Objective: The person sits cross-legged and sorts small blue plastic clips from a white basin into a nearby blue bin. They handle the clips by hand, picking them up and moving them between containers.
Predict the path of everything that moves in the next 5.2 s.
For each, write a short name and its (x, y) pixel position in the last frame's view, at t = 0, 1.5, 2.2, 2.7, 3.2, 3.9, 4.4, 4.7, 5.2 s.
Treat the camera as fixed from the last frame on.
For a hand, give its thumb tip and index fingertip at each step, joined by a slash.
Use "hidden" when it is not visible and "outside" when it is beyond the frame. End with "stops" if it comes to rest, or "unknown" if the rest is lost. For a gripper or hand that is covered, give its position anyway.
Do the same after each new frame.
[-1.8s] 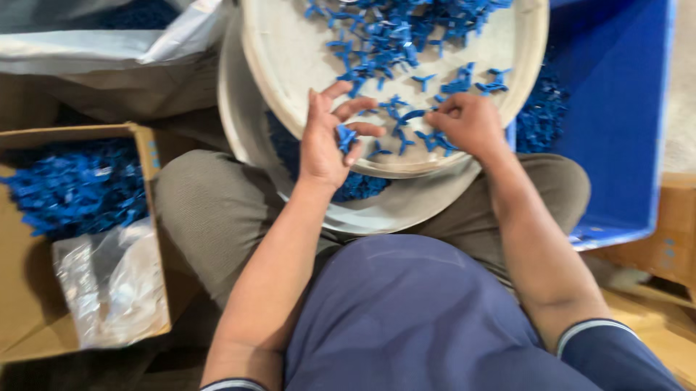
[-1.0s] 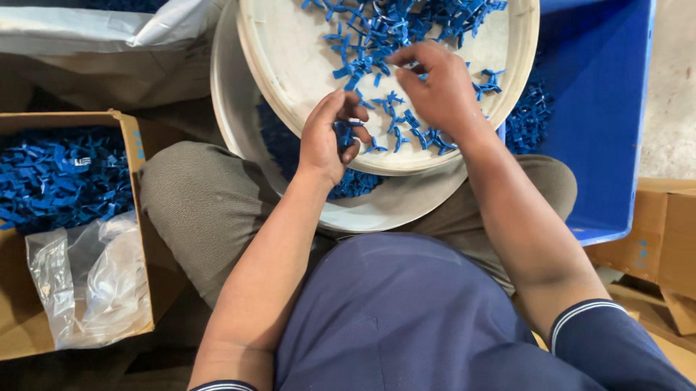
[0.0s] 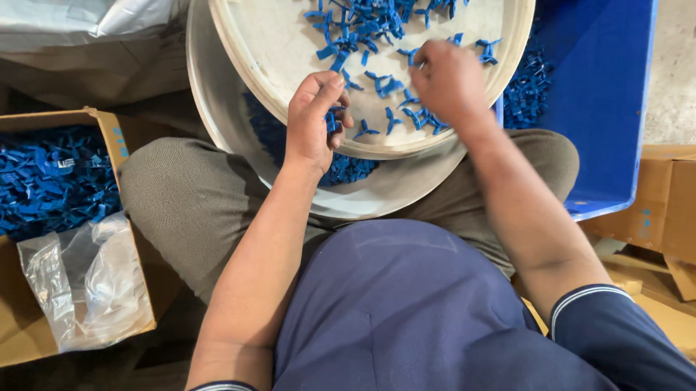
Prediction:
handful of blue plastic clips: (333, 121) (321, 109) (314, 104) (318, 115) hidden hidden (322, 118) (319, 120) (300, 126)
cluster of blue plastic clips: hidden (463, 86) (406, 110) (406, 143) hidden hidden hidden hidden hidden
small cluster of blue plastic clips: hidden hidden hidden (472, 59) (472, 59) (472, 59) (472, 59) (472, 59) (386, 137)
left hand: (337, 79)/(340, 79) (319, 69)/(319, 79) (313, 65)/(309, 83) (318, 76)/(317, 96) (326, 118)/(322, 103) (328, 90)/(329, 103) (322, 86)/(319, 102) (318, 95)/(317, 109) (302, 91)/(299, 101)
right hand: (410, 68)/(419, 59) (392, 168)/(388, 146) (400, 113)/(404, 86) (395, 161)/(394, 136) (360, 147)/(366, 120) (388, 130)/(389, 115) (391, 154)/(378, 135) (419, 106)/(426, 78) (417, 120)/(410, 103)

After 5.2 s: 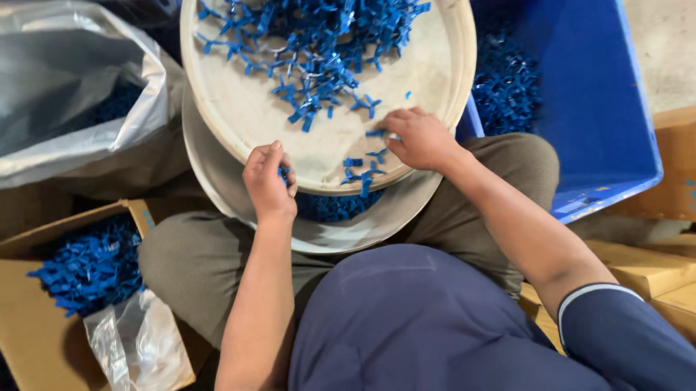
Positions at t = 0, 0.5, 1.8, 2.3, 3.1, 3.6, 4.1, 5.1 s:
handful of blue plastic clips: (285, 175) (291, 167) (292, 161) (291, 159) (290, 161) (300, 166) (310, 161) (309, 138)
small cluster of blue plastic clips: (367, 166) (370, 162) (343, 188) (327, 168) (344, 215) hidden hidden hidden
clump of blue plastic clips: (321, 92) (321, 92) (321, 92) (321, 92) (321, 92) (350, 107) (375, 101) (400, 85)
left hand: (279, 145)/(280, 154) (285, 136)/(287, 147) (285, 130)/(288, 147) (284, 127)/(289, 143) (279, 133)/(284, 140) (290, 146)/(291, 142) (310, 127)/(309, 123) (308, 151)/(303, 143)
right hand: (396, 144)/(387, 129) (365, 128)/(364, 117) (359, 201)/(352, 181) (332, 171)/(323, 157) (351, 185)/(349, 168) (359, 154)/(345, 126) (370, 114)/(358, 101) (374, 128)/(352, 110)

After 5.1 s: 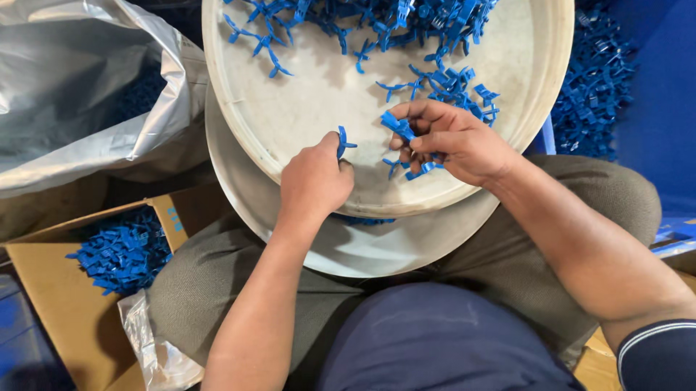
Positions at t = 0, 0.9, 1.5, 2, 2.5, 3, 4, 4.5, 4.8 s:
handful of blue plastic clips: (344, 144) (365, 152) (358, 167) (377, 160) (348, 157) (321, 135) (378, 156) (368, 157) (362, 157)
blue plastic clip: (397, 126) (391, 139) (404, 129) (396, 135) (368, 149) (356, 141) hidden hidden hidden
left hand: (341, 161)/(337, 150) (398, 149)/(382, 160) (368, 142)/(378, 156) (404, 156)/(399, 168) (352, 121)/(359, 138) (320, 101)/(329, 95) (413, 164)/(379, 158) (397, 161)/(393, 165) (372, 128)/(379, 143)
right hand: (419, 141)/(395, 116) (400, 162)/(385, 122) (412, 149)/(395, 117) (405, 142)/(392, 116) (415, 137)/(405, 120) (410, 137)/(390, 116) (423, 112)/(420, 98) (395, 156)/(390, 140) (410, 130)/(408, 114)

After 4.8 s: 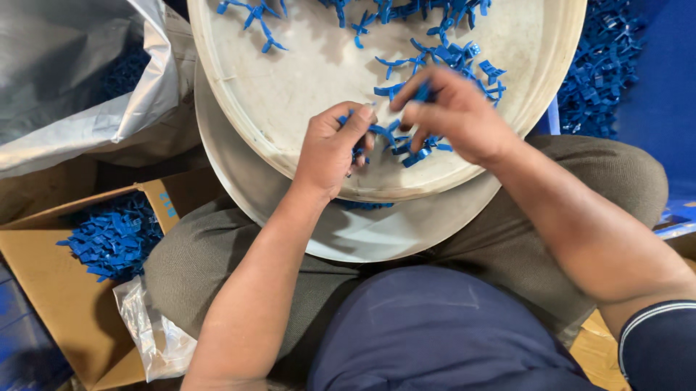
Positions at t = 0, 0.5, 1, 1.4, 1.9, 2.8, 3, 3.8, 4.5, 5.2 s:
handful of blue plastic clips: (355, 141) (322, 126) (28, 53) hidden hidden hidden hidden hidden hidden hidden
handful of blue plastic clips: hidden hidden hidden hidden (329, 110) (363, 144) (353, 140) (350, 134) (347, 128) (351, 138)
left hand: (365, 111)/(373, 127) (311, 81)/(321, 99) outside (333, 118)/(313, 75) (361, 101)/(358, 107) (368, 143)/(373, 143) (361, 144)/(366, 150) (331, 111)/(339, 114) (348, 125)/(350, 119) (373, 125)/(370, 118)
right hand: (405, 113)/(403, 97) (403, 135)/(390, 105) (429, 141)/(416, 125) (409, 131)/(399, 113) (407, 115)/(407, 100) (391, 140)/(390, 103) (374, 152)/(386, 138) (381, 129)/(388, 105) (421, 114)/(424, 104) (387, 114)/(389, 113)

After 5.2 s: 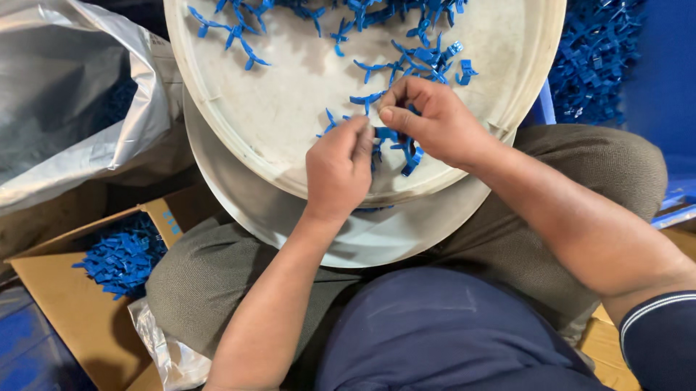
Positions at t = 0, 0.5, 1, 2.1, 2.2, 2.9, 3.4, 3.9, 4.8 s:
handful of blue plastic clips: (348, 145) (352, 151) (344, 138) (336, 144) (332, 142) (329, 136) (335, 143) (339, 150) (318, 151)
left hand: (367, 130)/(364, 123) (357, 124)/(355, 129) (354, 125)/(348, 119) (340, 118)/(335, 111) (338, 117)/(333, 111) (350, 120)/(345, 116) (340, 130)/(329, 115) (358, 147)/(353, 153) (313, 134)/(314, 116)
right hand: (380, 116)/(383, 115) (405, 86)/(381, 93) (388, 132)/(373, 127) (433, 168)/(422, 152) (422, 179)/(405, 160) (404, 151)/(412, 127) (406, 102)/(432, 99) (388, 137)/(381, 124) (436, 113)/(458, 107)

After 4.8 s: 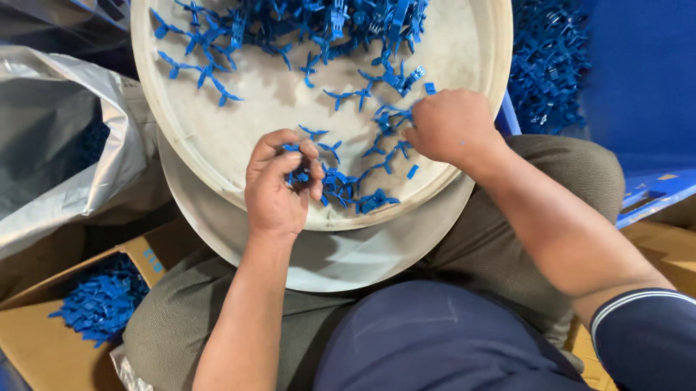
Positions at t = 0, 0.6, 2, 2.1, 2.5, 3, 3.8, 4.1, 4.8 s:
handful of blue plastic clips: (298, 172) (321, 182) (342, 178) (344, 182) (311, 172) (317, 176) (339, 179) (336, 182) (322, 179)
left hand: (292, 156)/(292, 139) (355, 169)/(352, 174) (360, 161)/(358, 169) (358, 162)/(358, 163) (309, 148)/(302, 140) (322, 149)/(313, 132) (315, 138)/(343, 143) (339, 146)/(339, 148) (324, 153)/(317, 143)
right hand: (410, 130)/(430, 124) (363, 186)/(371, 176) (371, 166)/(377, 161) (371, 165)/(373, 157) (393, 92)/(389, 94) (411, 150)/(413, 135) (370, 148)/(358, 125) (376, 105)/(380, 85) (383, 142)/(389, 140)

